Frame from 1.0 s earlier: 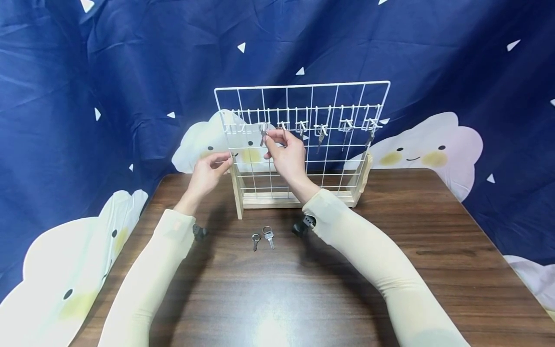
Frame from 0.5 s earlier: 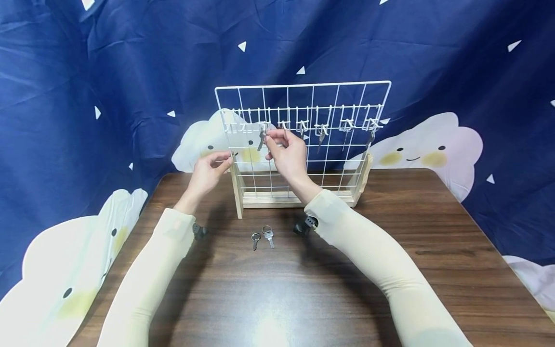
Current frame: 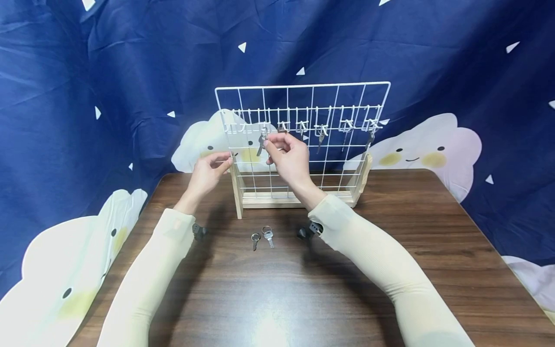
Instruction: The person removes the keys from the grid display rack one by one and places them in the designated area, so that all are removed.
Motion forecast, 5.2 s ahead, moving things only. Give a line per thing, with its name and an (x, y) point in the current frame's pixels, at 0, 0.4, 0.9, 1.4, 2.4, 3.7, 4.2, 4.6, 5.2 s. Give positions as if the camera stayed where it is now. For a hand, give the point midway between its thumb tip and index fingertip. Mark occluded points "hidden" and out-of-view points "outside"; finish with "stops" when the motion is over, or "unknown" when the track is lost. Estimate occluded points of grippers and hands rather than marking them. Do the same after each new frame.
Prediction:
silver key with ring: (261, 143) (262, 145) (263, 150) (268, 172) (276, 199) (276, 224) (278, 233) stops
right hand: (271, 141) (272, 143) (274, 147) (276, 166) (284, 196) (284, 220) (285, 227) (286, 230) (287, 233)

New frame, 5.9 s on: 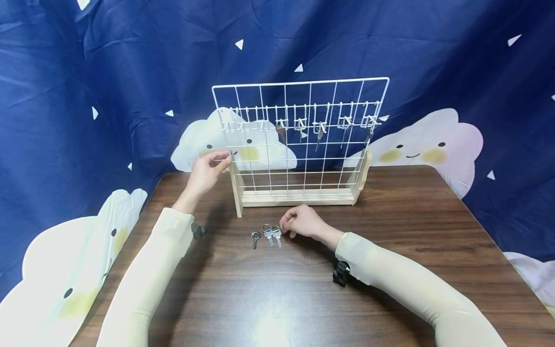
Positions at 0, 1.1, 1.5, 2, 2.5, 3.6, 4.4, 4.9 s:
right hand: (288, 226) (287, 198) (286, 187) (286, 173) (287, 156) (290, 136) (285, 132) (284, 133)

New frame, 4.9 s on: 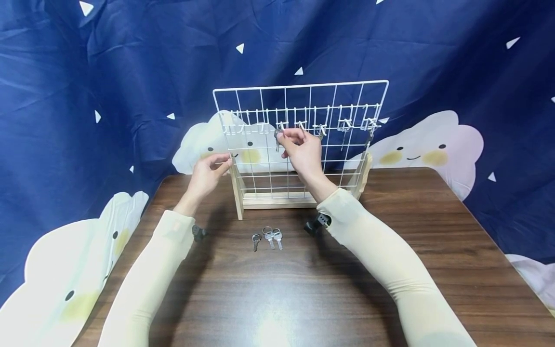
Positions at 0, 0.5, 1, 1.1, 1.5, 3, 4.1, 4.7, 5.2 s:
silver key with ring: (277, 139) (278, 142) (279, 146) (280, 145) (281, 147) (287, 188) (287, 217) (288, 229) (290, 235)
right hand: (285, 135) (286, 137) (287, 140) (288, 140) (289, 142) (296, 184) (296, 211) (296, 224) (297, 231)

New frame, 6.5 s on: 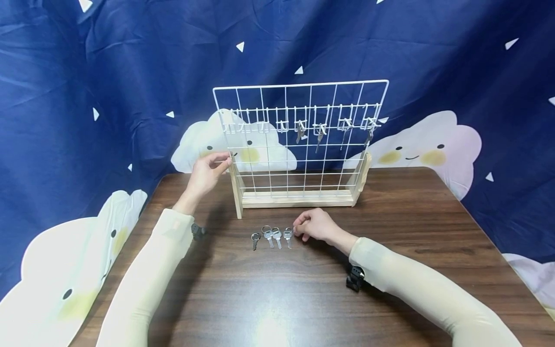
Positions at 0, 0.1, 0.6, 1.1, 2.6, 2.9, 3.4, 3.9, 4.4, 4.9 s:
right hand: (300, 229) (301, 227) (302, 220) (303, 206) (306, 166) (307, 156) (309, 145) (308, 138) (306, 135) (306, 133)

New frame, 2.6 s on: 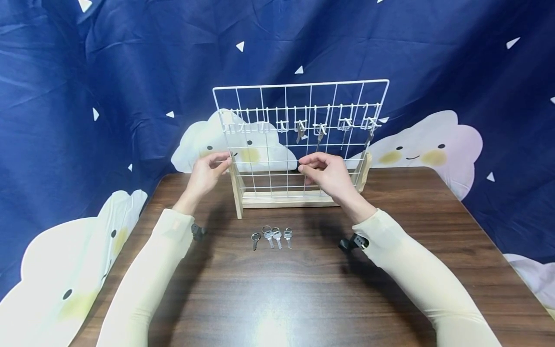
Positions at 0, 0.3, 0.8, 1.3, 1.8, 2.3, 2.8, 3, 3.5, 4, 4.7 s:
silver key with ring: (300, 131) (300, 131) (300, 131) (300, 133) (299, 133) (296, 135) (297, 140) (298, 142) (300, 145) (301, 150) (300, 174)
right hand: (306, 166) (307, 156) (309, 145) (308, 138) (306, 135) (306, 133) (307, 136) (309, 138) (312, 140) (312, 146) (310, 169)

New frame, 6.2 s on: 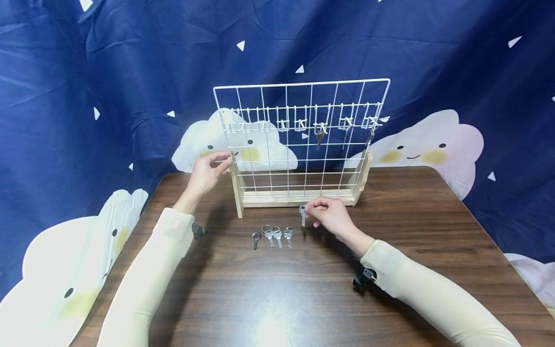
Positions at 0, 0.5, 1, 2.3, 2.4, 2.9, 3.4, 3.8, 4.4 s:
silver key with ring: (304, 215) (304, 223) (303, 233) stops
right hand: (312, 209) (312, 218) (312, 228) (315, 229) (315, 229) (315, 223) (317, 211) (321, 198) (321, 183)

